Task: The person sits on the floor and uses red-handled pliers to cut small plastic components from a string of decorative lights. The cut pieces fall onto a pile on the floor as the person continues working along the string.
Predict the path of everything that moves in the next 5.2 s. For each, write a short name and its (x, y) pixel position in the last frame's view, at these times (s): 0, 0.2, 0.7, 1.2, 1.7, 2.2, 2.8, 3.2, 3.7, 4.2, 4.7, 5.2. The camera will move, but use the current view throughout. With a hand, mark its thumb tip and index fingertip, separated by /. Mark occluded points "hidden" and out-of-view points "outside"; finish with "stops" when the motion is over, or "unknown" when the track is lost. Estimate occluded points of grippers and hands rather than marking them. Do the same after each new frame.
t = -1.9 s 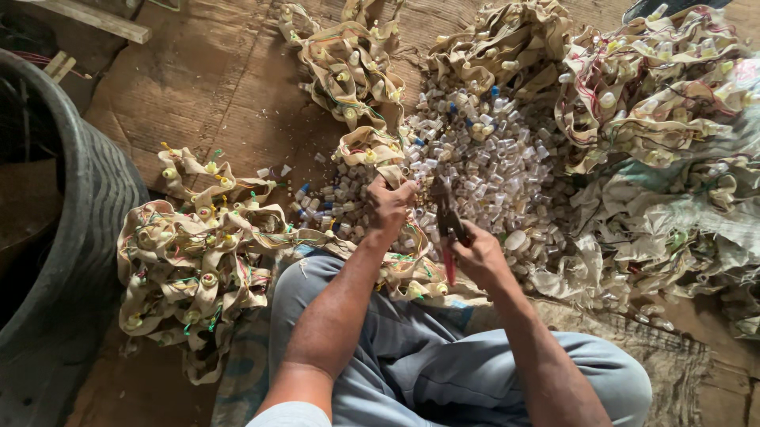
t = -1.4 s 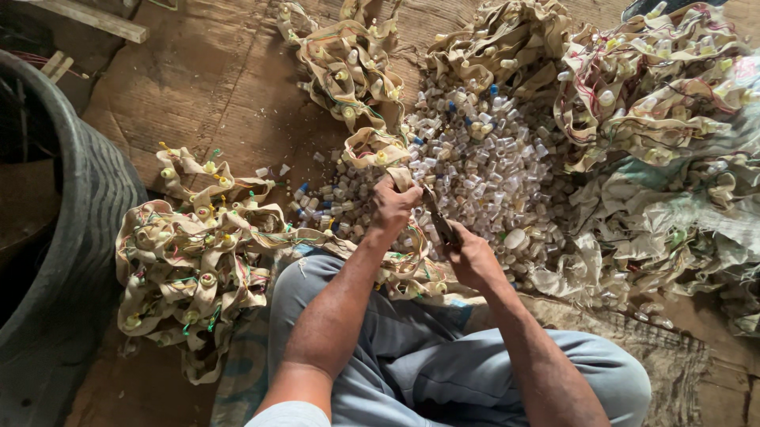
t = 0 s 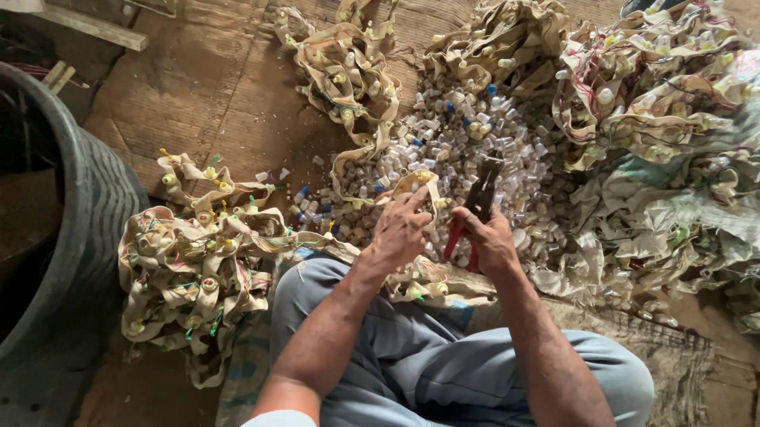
red-handled pliers: (477, 208) (475, 203) (472, 209) (482, 207) (462, 223) (458, 210) (431, 221) (430, 221) (433, 220) (435, 217) (451, 217) (475, 206)
beige string of decorative lights: (410, 183) (415, 190) (424, 198) (416, 193) (404, 183) (385, 168) (381, 167) (381, 166) (386, 166) (387, 165) (399, 172) (439, 203)
left hand: (416, 233)/(418, 230) (425, 236)/(425, 235) (436, 208)/(433, 231) (431, 209)/(425, 204) (426, 198)/(412, 184) (408, 182)/(391, 169) (403, 176)/(390, 164) (405, 177)/(388, 167) (409, 181)/(393, 167) (408, 180)/(394, 166) (404, 179)/(411, 170) (442, 226)/(450, 224)
right hand: (460, 210)/(461, 209) (455, 211)/(462, 202) (451, 211)/(457, 206) (461, 206)/(466, 212) (441, 222)/(440, 229) (450, 226)/(451, 218) (430, 255)/(433, 243) (433, 255)/(436, 246) (435, 249)/(441, 245) (433, 236)/(435, 245) (447, 224)/(443, 235) (461, 210)/(463, 207)

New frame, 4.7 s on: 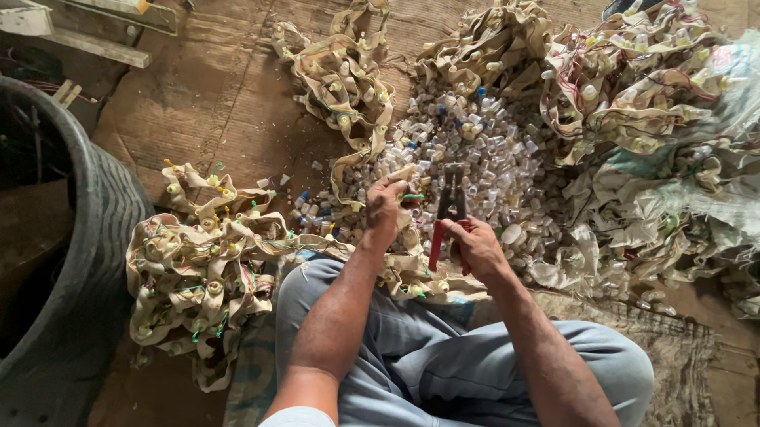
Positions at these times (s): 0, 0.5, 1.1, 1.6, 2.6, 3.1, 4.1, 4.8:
red-handled pliers: (450, 216) (473, 205) (460, 220) (467, 206) (477, 206) (445, 221) (434, 220) (438, 221)
beige string of decorative lights: (398, 176) (437, 203) (426, 193) (416, 190) (406, 191) (376, 175) (374, 176) (378, 170)
left hand: (403, 182)/(410, 173) (441, 225)/(449, 223) (436, 211)/(432, 191) (433, 210)/(425, 189) (437, 205)/(434, 202) (408, 184)/(408, 183) (406, 192)/(407, 194) (411, 196)/(410, 191)
right hand: (446, 223)/(444, 235) (460, 209)/(461, 207) (449, 215)/(450, 211) (447, 210)/(457, 211) (467, 204)/(472, 202) (446, 238)/(443, 228) (442, 248)/(441, 221) (447, 248)/(439, 238)

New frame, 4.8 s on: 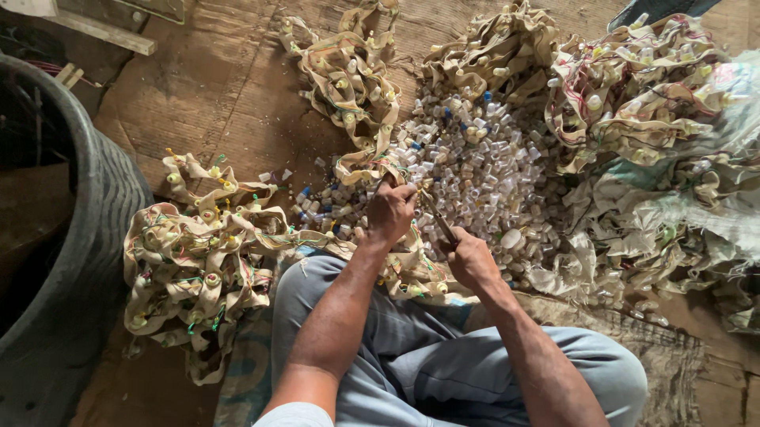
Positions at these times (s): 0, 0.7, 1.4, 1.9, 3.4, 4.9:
red-handled pliers: (442, 223) (443, 221) (441, 219) (462, 218) (447, 210) (467, 222)
beige string of decorative lights: (385, 168) (386, 168) (388, 167) (387, 172) (411, 190) (407, 183)
right hand: (450, 250)/(442, 240) (449, 245)/(448, 235) (438, 234)/(442, 235) (453, 224)/(455, 234) (441, 224)/(445, 203) (455, 232)/(457, 228)

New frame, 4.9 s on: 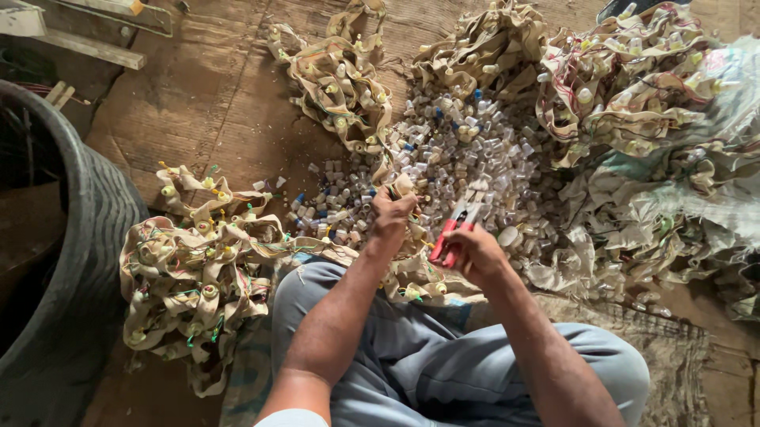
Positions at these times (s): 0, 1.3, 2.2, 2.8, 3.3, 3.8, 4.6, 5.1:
red-handled pliers: (461, 221) (425, 226) (431, 231) (452, 222) (461, 202) (469, 191) (460, 190) (478, 191)
beige string of decorative lights: (399, 185) (385, 174) (391, 178) (397, 181) (419, 198) (432, 201) (423, 197) (412, 198)
left hand: (414, 195)/(408, 191) (400, 186)/(388, 166) (402, 191)/(400, 184) (394, 188)/(410, 178) (413, 206)/(422, 195) (419, 199)/(432, 204) (435, 203)/(414, 169) (438, 223)/(445, 210)
right hand: (448, 232)/(451, 227) (432, 262)/(428, 247) (432, 250)/(441, 250) (446, 228)/(447, 240) (444, 214)/(450, 199) (457, 214)/(469, 182) (452, 220)/(460, 183) (463, 213)/(478, 180)

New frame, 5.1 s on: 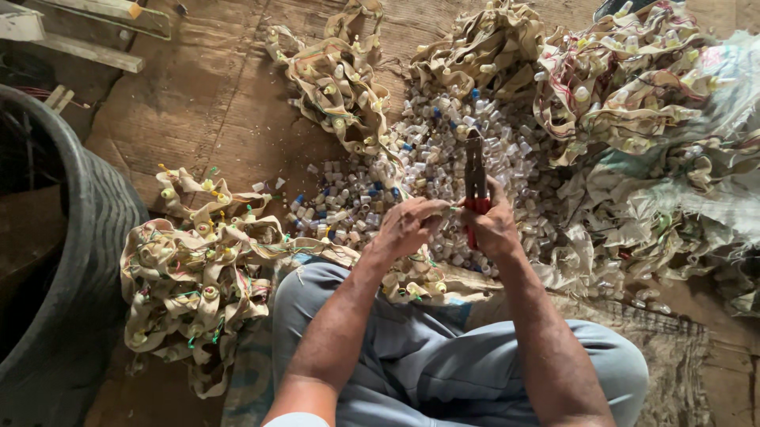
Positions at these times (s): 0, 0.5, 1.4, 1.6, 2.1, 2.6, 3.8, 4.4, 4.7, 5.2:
red-handled pliers: (475, 190) (461, 217) (436, 219) (429, 219) (433, 220) (428, 222) (428, 216) stops
beige string of decorative lights: (410, 197) (391, 176) (381, 169) stops
left hand: (436, 222)/(443, 209) (416, 189)/(415, 186) (399, 179)/(400, 178) (402, 181)/(400, 180) (402, 194)/(400, 191) (402, 190)/(397, 189) (406, 183)/(405, 177) (395, 187)/(400, 188) (389, 196)/(404, 186) (397, 188)/(403, 183)
right hand: (460, 212)/(475, 179) (456, 222)/(456, 215) (438, 246)/(433, 234) (431, 249)/(429, 235) (447, 252)/(444, 222) (439, 256)/(437, 231) (424, 239)/(425, 245) (440, 243)/(434, 222) (439, 246)/(437, 234) (422, 238)/(425, 232)

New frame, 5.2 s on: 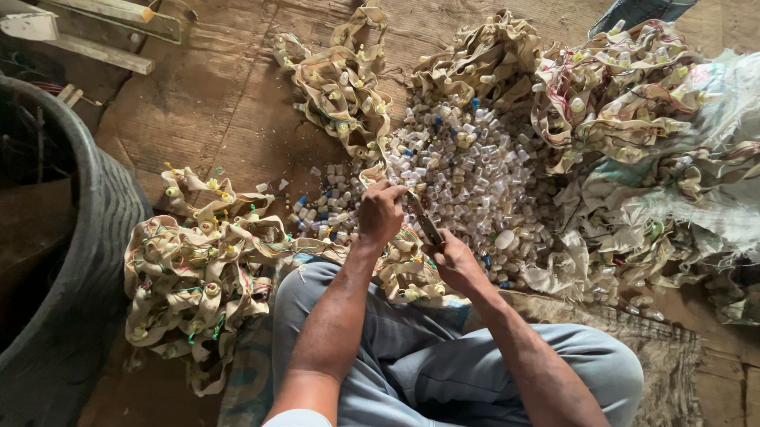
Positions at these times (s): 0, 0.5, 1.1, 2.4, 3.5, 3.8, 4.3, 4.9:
red-handled pliers: (425, 224) (458, 220) (454, 215) (461, 199) (440, 216) (458, 205) (444, 230) (426, 228)
beige string of decorative lights: (380, 173) (388, 178) (413, 199) (391, 202) (385, 201) (387, 176) (372, 172) (380, 166)
left hand: (400, 195)/(406, 190) (381, 170)/(385, 179) (400, 204)/(402, 216) (412, 225)/(407, 221) (410, 221)/(410, 218) (414, 194)/(405, 191) (394, 185)/(385, 179) (399, 187)/(387, 178)
right hand: (423, 245)/(426, 238) (450, 226)/(450, 236) (442, 216)/(440, 214) (439, 219)/(450, 206) (432, 206)/(436, 202) (446, 219)/(448, 218) (442, 248)/(437, 246) (432, 257)/(427, 234)

